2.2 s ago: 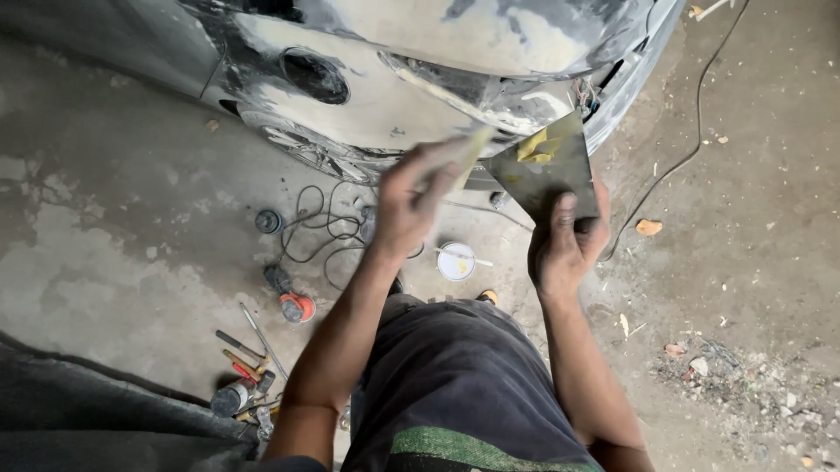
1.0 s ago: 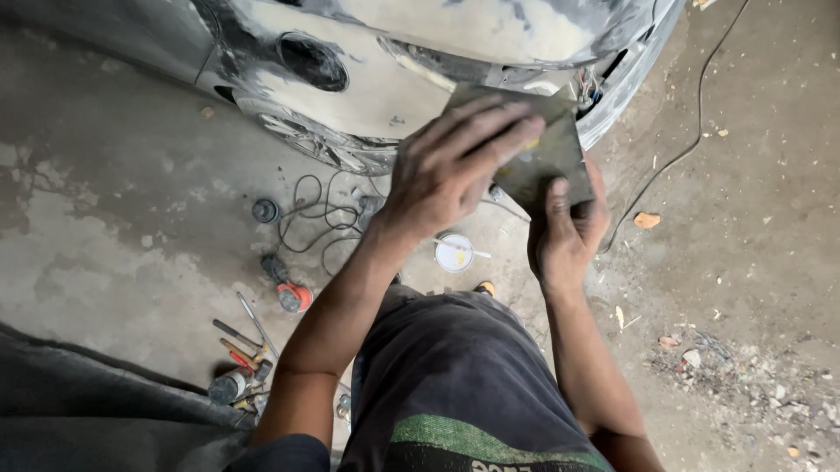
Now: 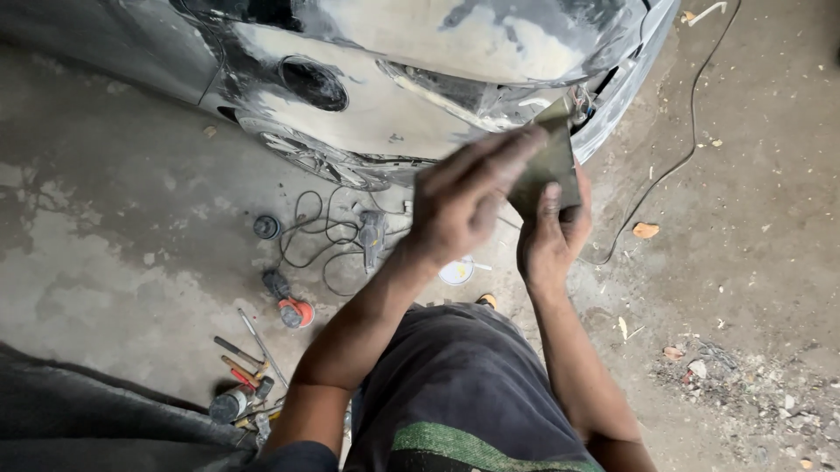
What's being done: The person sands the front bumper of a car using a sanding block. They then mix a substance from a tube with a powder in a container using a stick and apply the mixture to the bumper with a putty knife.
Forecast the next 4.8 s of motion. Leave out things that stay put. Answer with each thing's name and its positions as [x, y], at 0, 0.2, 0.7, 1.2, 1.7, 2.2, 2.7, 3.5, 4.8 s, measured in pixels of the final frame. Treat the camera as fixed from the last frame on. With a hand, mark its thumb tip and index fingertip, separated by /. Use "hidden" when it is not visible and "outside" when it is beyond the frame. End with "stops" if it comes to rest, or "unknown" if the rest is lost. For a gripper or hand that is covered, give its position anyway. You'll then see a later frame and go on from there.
triangular metal putty scraper: [505, 144] [477, 146] [481, 156] [521, 136] [465, 137] [461, 172] [484, 150] [451, 160] [487, 144]
triangular metal scraper with yellow putty: [546, 164] [539, 161] [543, 158] [561, 164] [562, 150] [552, 154] [545, 168] [559, 161] [538, 168]
left hand: [505, 161]/[531, 137] [487, 163]/[506, 128] [483, 170]/[511, 150] [504, 170]/[541, 135] [454, 153]/[463, 126] [458, 163]/[457, 147] [489, 171]/[510, 137] [444, 159]/[451, 135] [490, 157]/[499, 123]
right hand: [555, 186]/[564, 153] [560, 185]/[560, 157] [560, 180]/[562, 146] [567, 186]/[577, 154] [594, 176]/[603, 148] [574, 193]/[574, 173] [563, 196]/[565, 171] [580, 186]/[591, 163] [556, 190]/[556, 163]

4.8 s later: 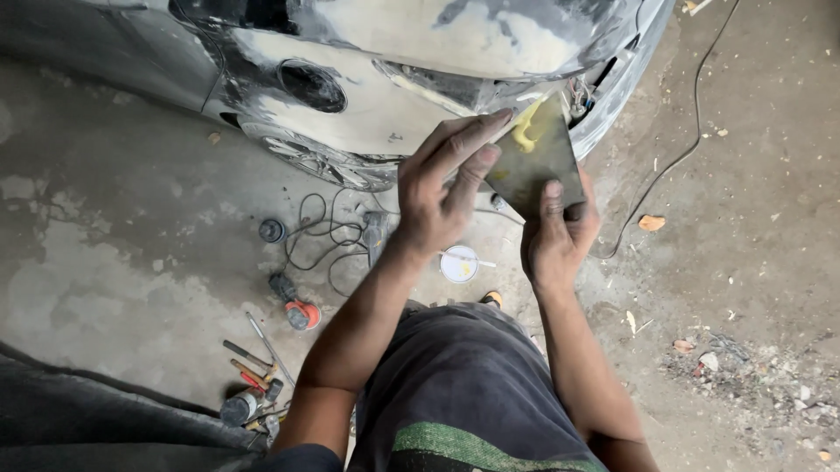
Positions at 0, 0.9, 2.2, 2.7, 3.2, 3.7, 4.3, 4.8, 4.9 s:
triangular metal putty scraper: [488, 136] [458, 159] [470, 172] [444, 169] [441, 182] [418, 201] [395, 126] [403, 113] [404, 112]
triangular metal scraper with yellow putty: [538, 160] [497, 168] [498, 186] [516, 169] [508, 161] [516, 163] [412, 173] [419, 165] [417, 164]
left hand: [491, 150]/[501, 114] [458, 176]/[464, 146] [473, 195]/[487, 170] [451, 196]/[473, 168] [477, 222]/[489, 190] [418, 219]/[446, 189] [429, 151]/[434, 138] [422, 134]/[422, 121] [423, 133]/[423, 120]
right hand: [557, 182]/[557, 155] [502, 195]/[508, 163] [503, 203]/[507, 171] [539, 185]/[532, 161] [527, 187]/[523, 160] [547, 180]/[539, 173] [435, 162]/[424, 160] [438, 157]/[431, 155] [437, 156]/[431, 155]

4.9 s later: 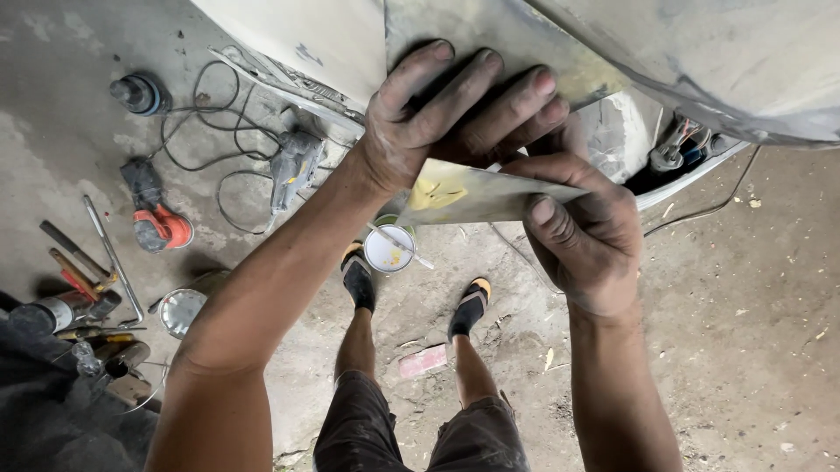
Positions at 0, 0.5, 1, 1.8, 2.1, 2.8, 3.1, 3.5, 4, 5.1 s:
triangular metal putty scraper: [488, 45] [475, 54] [491, 52] [501, 58] [519, 45] [554, 52] [478, 105] [481, 158] [478, 167] [511, 36]
triangular metal scraper with yellow putty: [479, 194] [471, 209] [487, 211] [505, 214] [514, 186] [542, 209] [512, 264] [541, 181] [578, 148] [490, 181]
left hand: [501, 106]/[535, 95] [496, 135]/[525, 110] [510, 137]/[544, 109] [526, 142]/[561, 113] [541, 130]/[578, 134] [562, 135]/[605, 127] [506, 195]/[511, 156] [444, 216]/[448, 174] [497, 243]/[522, 198] [499, 96]/[541, 65]
right hand: [541, 208]/[515, 182] [539, 213]/[514, 189] [555, 211]/[528, 199] [575, 226]/[545, 203] [585, 201]/[555, 183] [609, 220]/[578, 200] [578, 259]/[547, 239] [578, 209]/[566, 177] [583, 221]/[594, 181] [566, 188]/[531, 159]

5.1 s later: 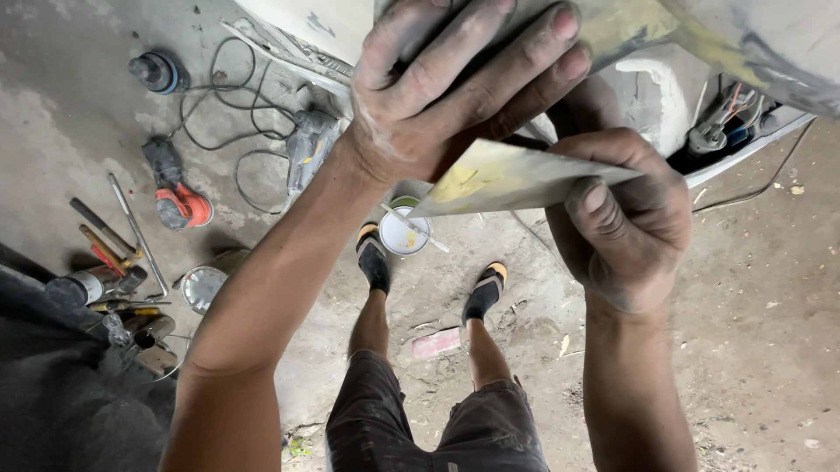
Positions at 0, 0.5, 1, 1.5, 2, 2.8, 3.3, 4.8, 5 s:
triangular metal putty scraper: [545, 20] [545, 17] [556, 20] [567, 22] [571, 26] [571, 48] [584, 40] [506, 7] outside
triangular metal scraper with yellow putty: [512, 178] [526, 181] [530, 178] [540, 178] [541, 175] [554, 210] [567, 190] [490, 155] [487, 145]
left hand: [526, 85]/[577, 53] [522, 99]/[571, 74] [545, 97]/[586, 78] [550, 102]/[594, 78] [559, 111]/[602, 83] [579, 131]/[621, 108] [579, 134]/[616, 106] [527, 75]/[555, 38] [527, 90]/[552, 32]
right hand: [596, 190]/[558, 156] [606, 199]/[576, 173] [608, 199]/[580, 172] [613, 200]/[585, 179] [620, 195]/[593, 156] [631, 219]/[604, 189] [649, 208]/[621, 178] [565, 155]/[534, 133] [562, 148]/[529, 133]

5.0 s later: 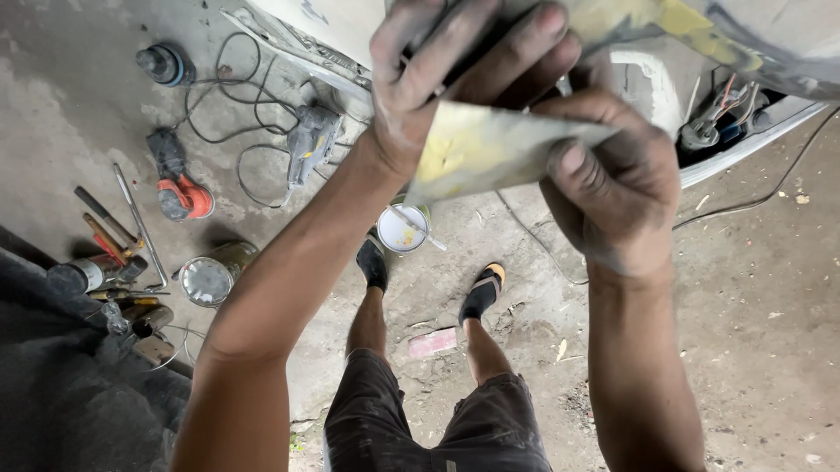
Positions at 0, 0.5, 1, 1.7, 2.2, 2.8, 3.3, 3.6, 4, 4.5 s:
triangular metal putty scraper: [532, 8] [551, 9] [556, 16] [543, 41] [557, 39] [553, 20] [536, 27] [555, 42] [525, 36] [531, 17]
triangular metal scraper with yellow putty: [496, 149] [520, 150] [531, 156] [551, 207] [562, 203] [549, 159] [531, 170] [556, 198] [530, 190] [512, 176]
left hand: [534, 98]/[561, 42] [549, 83]/[584, 60] [559, 105]/[597, 51] [572, 125]/[621, 95] [591, 138]/[641, 107] [570, 106]/[616, 79] [568, 136]/[596, 89] [588, 129]/[631, 93] [567, 108]/[592, 82] [542, 80]/[579, 53]
right hand: [570, 153]/[537, 138] [597, 158]/[565, 130] [612, 162]/[578, 137] [623, 210]/[586, 181] [645, 204]/[610, 184] [618, 163]/[588, 144] [603, 175]/[574, 154] [629, 196]/[598, 179] [605, 186]/[570, 165] [584, 169]/[551, 155]

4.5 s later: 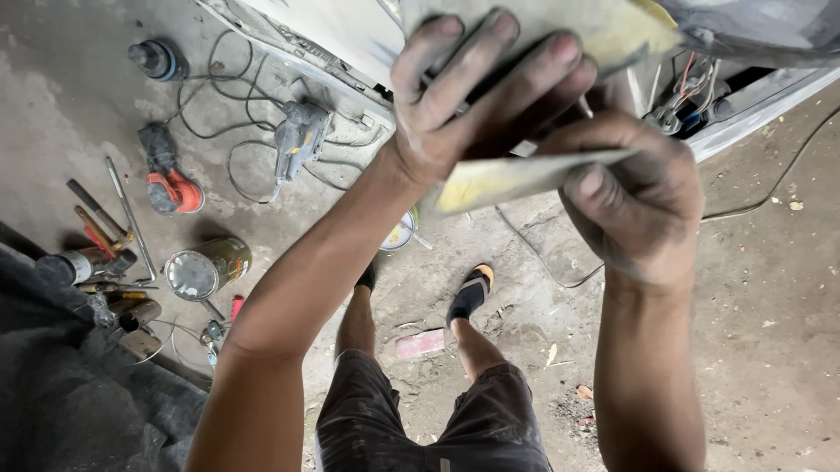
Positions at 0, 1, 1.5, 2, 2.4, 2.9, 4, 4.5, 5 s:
triangular metal putty scraper: [538, 21] outside [490, 1] [418, 58] [456, 287] [416, 128] [558, 171] [521, 276] [354, 154]
triangular metal scraper with yellow putty: [514, 178] [477, 130] [453, 152] [436, 222] [557, 271] [668, 286] outside [616, 217] [451, 96]
left hand: [547, 84]/[584, 58] [525, 108]/[541, 31] [514, 99]/[522, 55] [498, 167]/[444, 101] [468, 322]/[472, 319] [424, 171]/[409, 133] [615, 197]/[584, 187] [541, 308]/[524, 283] [404, 209]/[393, 168]
right hand: [586, 174]/[554, 159] [549, 135]/[516, 131] [516, 143]/[485, 137] [500, 209]/[472, 203] [616, 282]/[599, 242] [737, 312]/[731, 287] outside [677, 226]/[663, 212] [491, 139]/[481, 100]

